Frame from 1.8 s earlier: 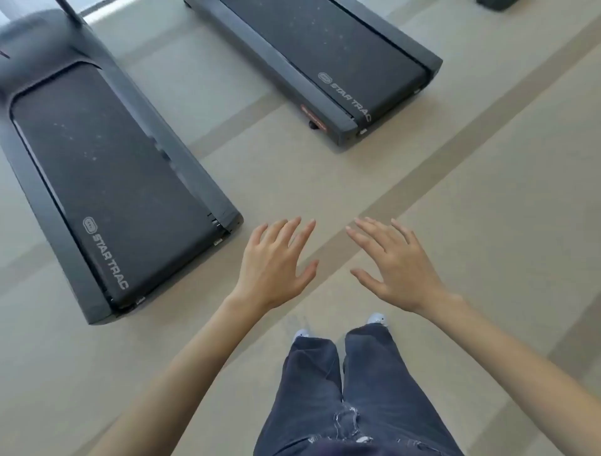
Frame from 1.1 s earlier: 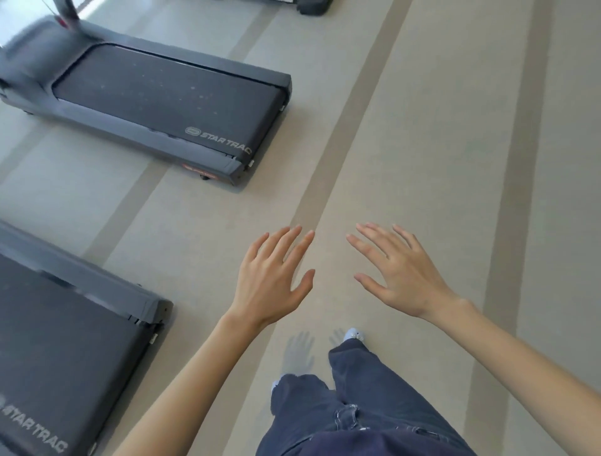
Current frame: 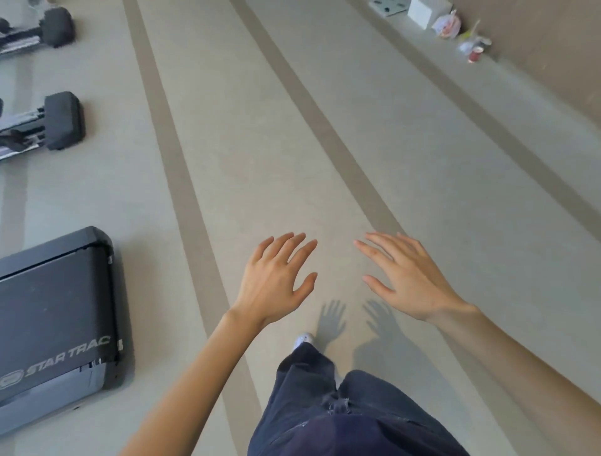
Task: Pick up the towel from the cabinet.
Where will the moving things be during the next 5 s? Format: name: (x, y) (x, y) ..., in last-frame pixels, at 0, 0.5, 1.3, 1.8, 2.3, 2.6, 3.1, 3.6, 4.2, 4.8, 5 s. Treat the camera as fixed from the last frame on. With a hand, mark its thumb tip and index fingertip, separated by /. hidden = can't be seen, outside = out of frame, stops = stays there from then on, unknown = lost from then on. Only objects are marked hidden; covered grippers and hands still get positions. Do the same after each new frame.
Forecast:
left hand: (311, 270)/(308, 245) (325, 215)/(327, 197) (403, 93)/(399, 87) (400, 29)/(399, 27) outside outside outside outside outside outside outside
right hand: (366, 272)/(360, 242) (370, 223)/(369, 201) (445, 90)/(441, 76) (442, 25)/(438, 19) outside outside outside outside outside outside outside

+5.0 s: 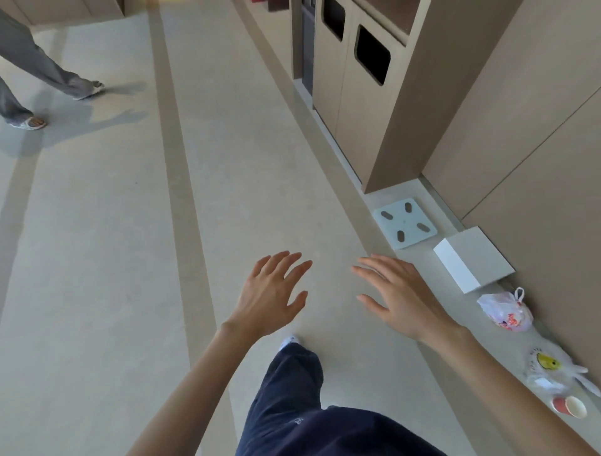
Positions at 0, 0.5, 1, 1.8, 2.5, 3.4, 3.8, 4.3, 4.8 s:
left hand: (304, 290)/(305, 265) (292, 180)/(295, 170) (315, 89)/(315, 83) (309, 28)/(314, 27) (344, 12)/(350, 14) (380, 1)/(390, 5) (391, 9)/(401, 15) (402, 4)/(414, 8) (405, 8)/(416, 8)
right hand: (362, 292)/(356, 270) (328, 182)/(328, 173) (343, 89)/(342, 87) (331, 25)/(335, 27) (362, 8)/(367, 13) outside/(399, 1) (400, 13)/(412, 8) (440, 12)/(454, 3) (459, 13)/(479, 1)

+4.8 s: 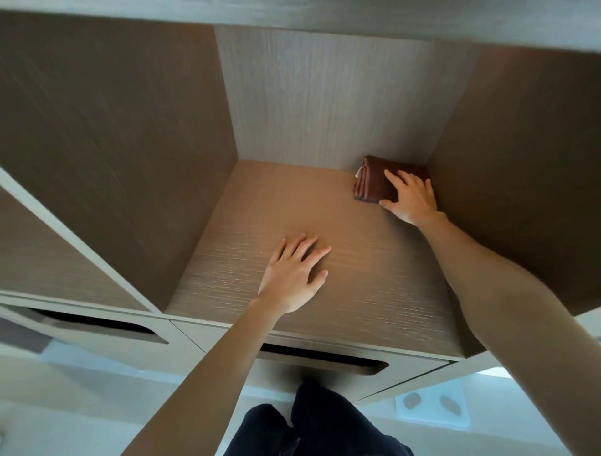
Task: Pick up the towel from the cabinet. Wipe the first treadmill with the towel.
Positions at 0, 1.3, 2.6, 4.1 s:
folded brown towel: (389, 181) (350, 295) (323, 285) hidden
left hand: (325, 268)/(327, 245) (332, 317)/(329, 271) (296, 317)/(292, 279) outside
right hand: (380, 200)/(389, 171) (350, 320)/(354, 284) (315, 300)/(322, 276) unknown

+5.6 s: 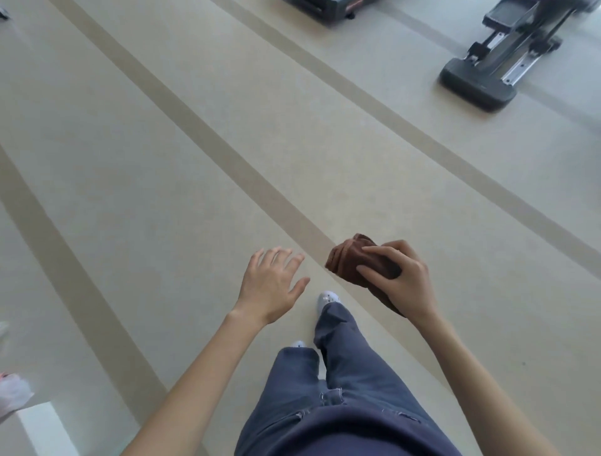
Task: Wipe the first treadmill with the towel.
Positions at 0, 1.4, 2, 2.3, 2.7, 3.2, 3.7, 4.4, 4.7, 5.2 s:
folded brown towel: (367, 267) (391, 30) outside outside outside outside outside outside outside outside
left hand: (303, 275)/(296, 259) (342, 35)/(339, 39) outside outside outside outside outside outside outside outside
right hand: (360, 269)/(363, 252) (388, 32)/(392, 20) outside outside outside outside outside outside outside outside

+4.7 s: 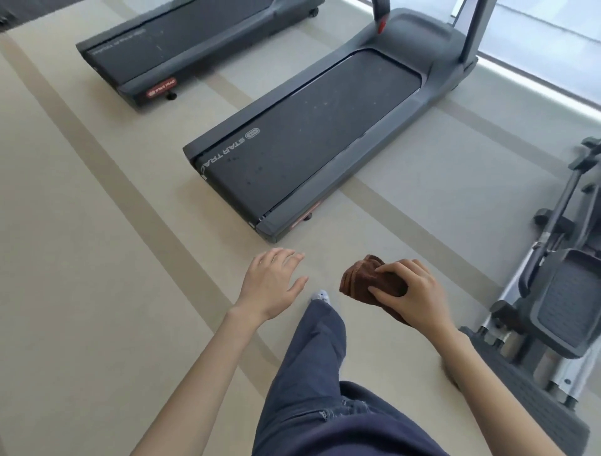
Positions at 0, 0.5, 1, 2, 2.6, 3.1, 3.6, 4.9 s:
folded brown towel: (377, 283) (366, 164) (342, 124) (289, 83) (263, 121) (279, 166) (276, 176) (262, 183)
left hand: (304, 275)/(298, 259) (308, 174)/(300, 172) (292, 151)/(282, 155) (262, 109)/(252, 115) (250, 140)/(243, 146) (265, 181)/(258, 178) (270, 194)/(265, 190) (250, 198)/(242, 197)
right hand: (371, 290)/(379, 274) (361, 168)/(366, 156) (340, 129)/(340, 117) (290, 86)/(286, 78) (260, 121)/(257, 118) (277, 167)/(275, 163) (275, 179)/(272, 174) (263, 187)/(259, 182)

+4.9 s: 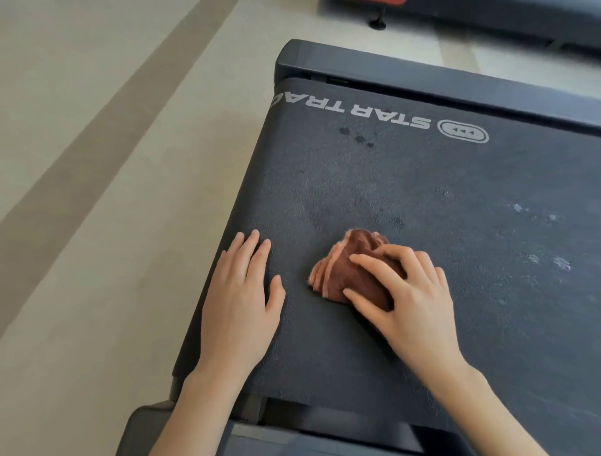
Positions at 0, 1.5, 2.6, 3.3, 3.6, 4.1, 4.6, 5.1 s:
folded brown towel: (360, 271) (349, 227) (293, 201) (251, 211) (257, 241) (286, 358) (437, 368) (447, 269)
left hand: (274, 273)/(262, 242) (273, 273)/(264, 245) (249, 313)/(236, 254) (224, 369)/(210, 315) (215, 389)/(194, 341) (244, 386)/(218, 315) (328, 367)/(306, 303) (397, 326)/(380, 274)
right hand: (352, 287)/(357, 258) (332, 233)/(339, 205) (276, 203)/(288, 186) (231, 217)/(242, 199) (238, 250)/(246, 227) (268, 382)/(271, 342) (427, 387)/(425, 345) (431, 270)/(443, 248)

